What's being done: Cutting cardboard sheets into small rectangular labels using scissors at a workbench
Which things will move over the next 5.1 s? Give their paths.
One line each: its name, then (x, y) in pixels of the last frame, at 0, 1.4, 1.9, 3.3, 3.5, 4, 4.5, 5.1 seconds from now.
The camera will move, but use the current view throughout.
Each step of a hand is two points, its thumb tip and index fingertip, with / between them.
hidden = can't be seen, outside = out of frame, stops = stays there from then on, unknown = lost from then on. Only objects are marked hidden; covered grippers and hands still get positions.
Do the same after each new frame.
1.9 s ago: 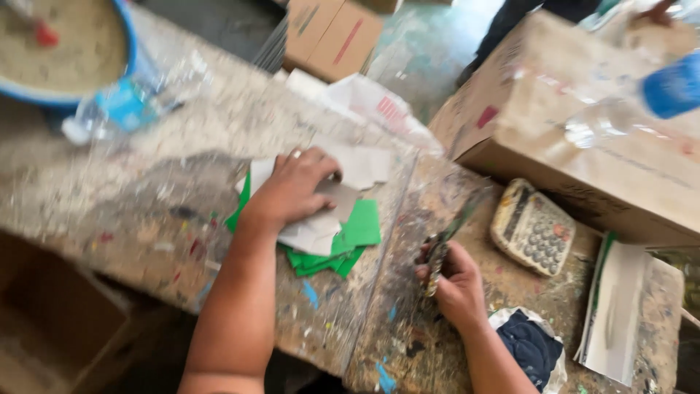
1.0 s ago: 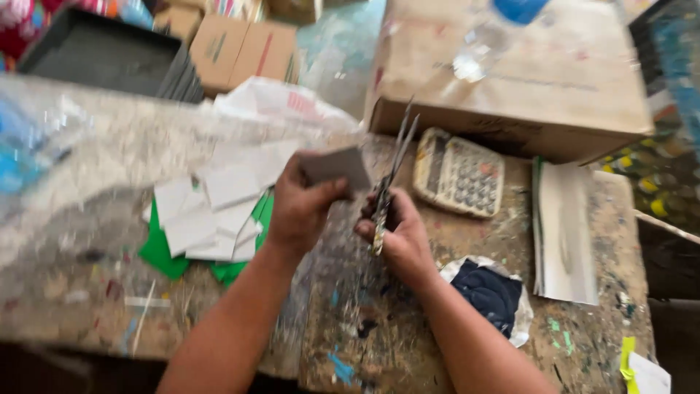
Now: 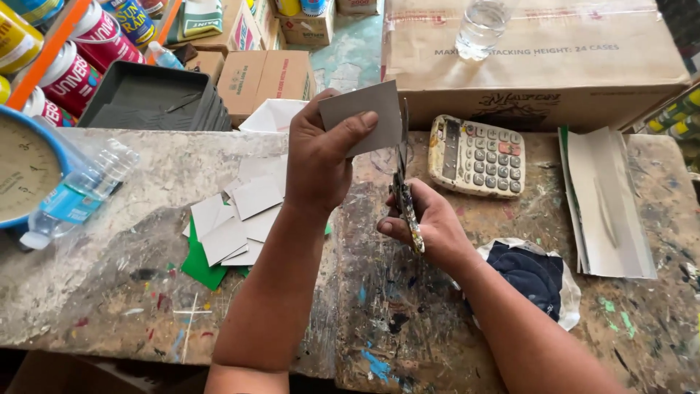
paint-stained metal scissors: (402, 181) (408, 178) (418, 171) (365, 208) (379, 194) (435, 170) (493, 153) (466, 164)
small grey cardboard rectangle: (361, 119) (364, 127) (385, 142) (292, 100) (295, 100) (384, 200) (412, 187) (395, 179)
left hand: (371, 117)/(359, 112) (379, 125)/(361, 133) (396, 141)/(382, 143) (299, 94)/(278, 86) (308, 97)/(285, 87) (398, 210)/(390, 205) (379, 174)/(385, 166) (410, 177)/(406, 168)
right hand: (375, 224)/(386, 201) (377, 219)/(398, 218) (386, 214)/(403, 211) (357, 249)/(369, 233) (365, 228)/(372, 219) (398, 193)/(410, 181) (431, 176)/(444, 175) (412, 183)/(425, 181)

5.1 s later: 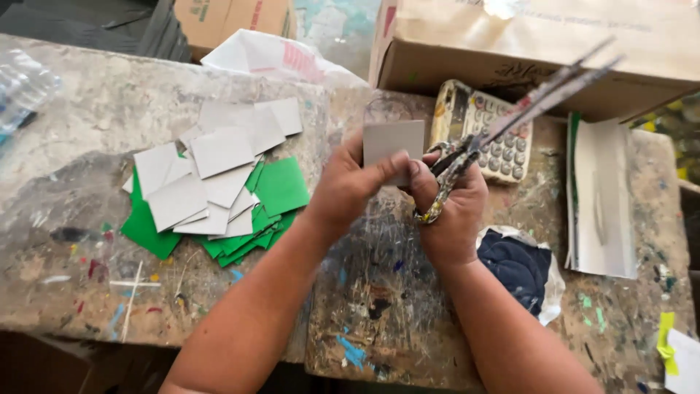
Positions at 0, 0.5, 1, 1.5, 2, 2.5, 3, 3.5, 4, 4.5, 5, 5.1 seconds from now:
paint-stained metal scissors: (479, 143) (378, 168) (397, 149) (375, 160) (378, 156) (376, 155) (376, 157) (387, 151) (383, 150) (370, 181) (402, 154) (434, 139)
small grey cardboard rectangle: (394, 151) (299, 101) (343, 127) (307, 105) (319, 112) (315, 114) (315, 114) (341, 125) (338, 124) (321, 120) (308, 118) (355, 153)
left hand: (416, 152)/(410, 140) (298, 97)/(303, 75) (344, 133)/(339, 137) (304, 99)/(305, 83) (317, 107)/(315, 92) (314, 109)/(309, 104) (315, 109)/(312, 99) (339, 119)/(342, 103) (341, 119)/(342, 100) (320, 111)/(316, 94) (314, 108)/(306, 96) (362, 153)/(358, 132)
right hand: (413, 158)/(427, 157) (349, 219)/(363, 188) (363, 197)/(375, 183) (349, 218)/(364, 191) (352, 215)/(367, 194) (351, 213)/(370, 202) (349, 213)/(369, 210) (356, 204)/(375, 200) (352, 204)/(376, 207) (344, 213)/(366, 206) (359, 189)/(377, 173) (378, 175)/(395, 160)

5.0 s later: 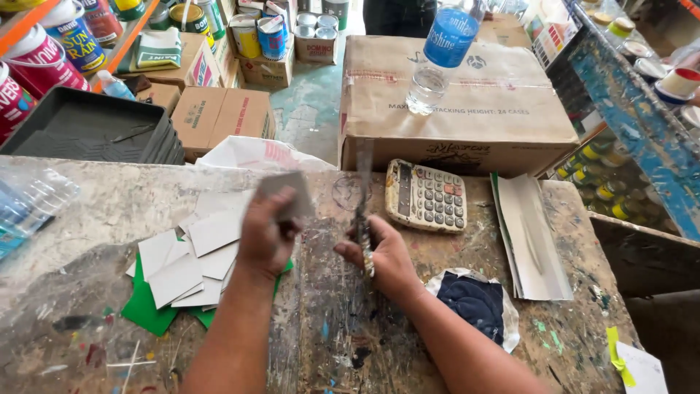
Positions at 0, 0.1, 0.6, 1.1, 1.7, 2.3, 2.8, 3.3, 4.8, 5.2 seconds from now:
paint-stained metal scissors: (363, 217) (386, 202) (422, 193) (400, 201) (347, 226) (351, 223) (349, 220) (348, 221) (358, 221) (404, 194)
small grey cardboard rectangle: (287, 197) (326, 220) (357, 221) (333, 201) (291, 189) (302, 190) (298, 192) (295, 197) (280, 188) (346, 225)
left hand: (290, 189)/(284, 181) (331, 219)/(327, 204) (323, 195)/(336, 208) (339, 206)/(335, 202) (299, 190)/(298, 185) (306, 194)/(306, 184) (301, 196)/(306, 189) (301, 198)/(302, 198) (283, 186)/(274, 183) (357, 225)/(349, 216)
right hand: (332, 248)/(346, 234) (345, 235)/(359, 222) (374, 224)/(383, 220) (359, 230)/(370, 223) (327, 266)/(340, 247) (332, 262)/(346, 252) (330, 265)/(352, 264) (330, 264)/(354, 265) (332, 255)/(346, 251) (359, 227)/(371, 220)

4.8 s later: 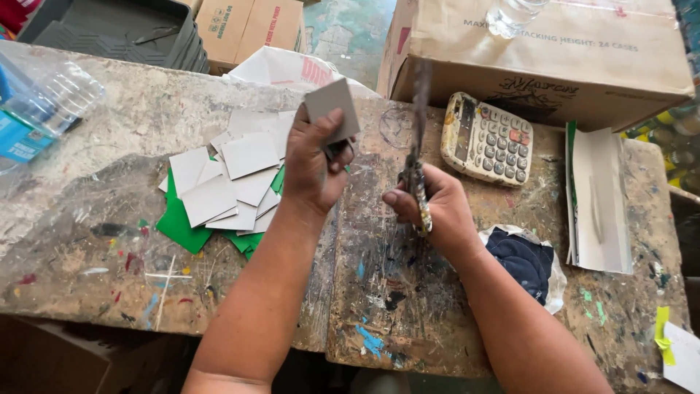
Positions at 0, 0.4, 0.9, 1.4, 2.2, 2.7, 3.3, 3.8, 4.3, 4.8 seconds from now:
paint-stained metal scissors: (416, 162) (476, 136) (505, 142) (500, 140) (394, 176) (398, 172) (401, 165) (399, 162) (402, 165) (379, 191)
small grey cardboard rectangle: (332, 112) (401, 165) (429, 148) (422, 150) (342, 112) (352, 123) (358, 122) (351, 122) (367, 135) (316, 107)
left hand: (337, 109)/(325, 105) (418, 166)/(407, 155) (367, 126)/(379, 132) (412, 156)/(410, 152) (349, 113)/(343, 115) (364, 121)/(363, 115) (362, 125)/(360, 129) (357, 124)/(353, 133) (377, 130)/(379, 126) (321, 112)/(319, 101)
right hand: (381, 197)/(395, 194) (417, 169)/(429, 163) (446, 158)/(456, 156) (436, 159)/(446, 157) (367, 213)/(381, 190) (373, 210)/(385, 190) (374, 208)/(394, 205) (371, 209)/(397, 209) (373, 200)/(392, 201) (365, 220)/(386, 213)

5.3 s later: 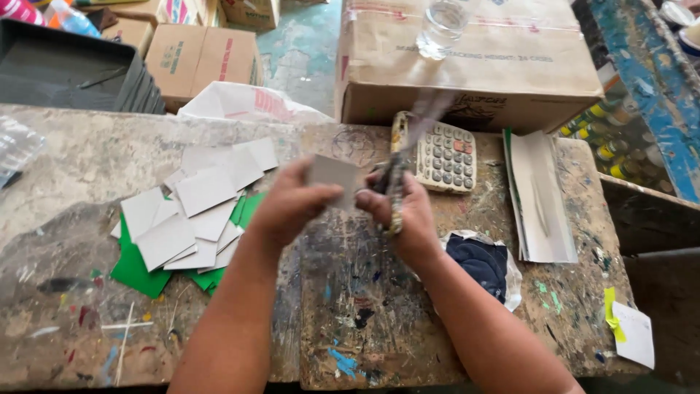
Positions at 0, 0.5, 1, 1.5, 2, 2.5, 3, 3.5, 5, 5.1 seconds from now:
paint-stained metal scissors: (400, 166) (457, 152) (459, 155) (406, 168) (352, 191) (354, 188) (354, 184) (351, 182) (366, 178) (392, 169)
small grey cardboard rectangle: (332, 182) (378, 169) (387, 163) (338, 168) (291, 150) (297, 156) (294, 156) (294, 157) (271, 156) (321, 174)
left hand: (341, 188)/(335, 165) (342, 163)/(347, 160) (367, 179)/(371, 177) (337, 164)/(343, 156) (287, 149)/(293, 143) (295, 152)/(297, 154) (292, 154)/(288, 168) (295, 153)/(296, 160) (276, 148)/(264, 151) (325, 166)/(308, 164)
right hand: (354, 197)/(368, 182) (399, 172)/(411, 169) (405, 170)/(419, 168) (353, 202)/(370, 191) (332, 235)/(345, 214) (331, 233)/(348, 216) (333, 227)/(352, 222) (331, 229)/(354, 227) (335, 217)/(349, 200) (346, 204)/(362, 186)

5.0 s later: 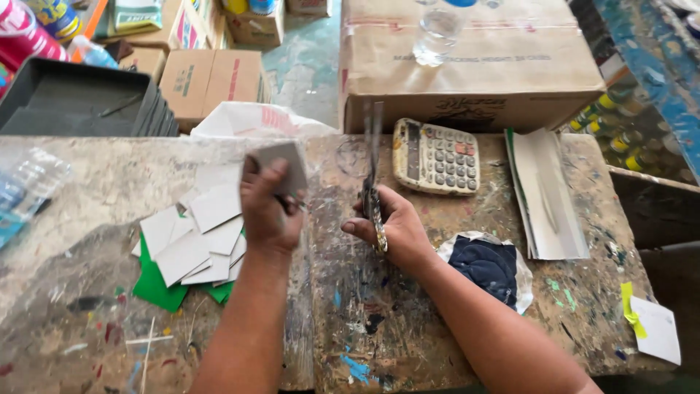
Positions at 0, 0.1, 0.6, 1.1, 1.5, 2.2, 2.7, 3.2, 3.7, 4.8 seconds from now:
paint-stained metal scissors: (371, 184) (396, 174) (420, 161) (431, 160) (396, 171) (362, 185) (367, 184) (357, 256) (362, 251) (400, 290)
small grey cardboard rectangle: (278, 169) (327, 182) (360, 187) (365, 183) (350, 191) (300, 165) (247, 159) (231, 208) (246, 229) hidden
left hand: (282, 160)/(271, 164) (331, 174)/(314, 173) (329, 164)/(321, 178) (330, 178)/(334, 171) (324, 170)/(328, 179) (293, 166)/(285, 183) (242, 166)/(242, 178) (215, 204)/(218, 208) (236, 226)/(243, 216) (294, 272)/(317, 228)
right hand: (343, 223)/(356, 206) (353, 210)/(368, 192) (374, 195)/(385, 184) (378, 193)/(390, 182) (362, 200)/(374, 187) (340, 225)/(345, 179) (354, 211)/(356, 197) (382, 289)/(385, 263) (387, 292)/(391, 273) (437, 330)/(433, 308)

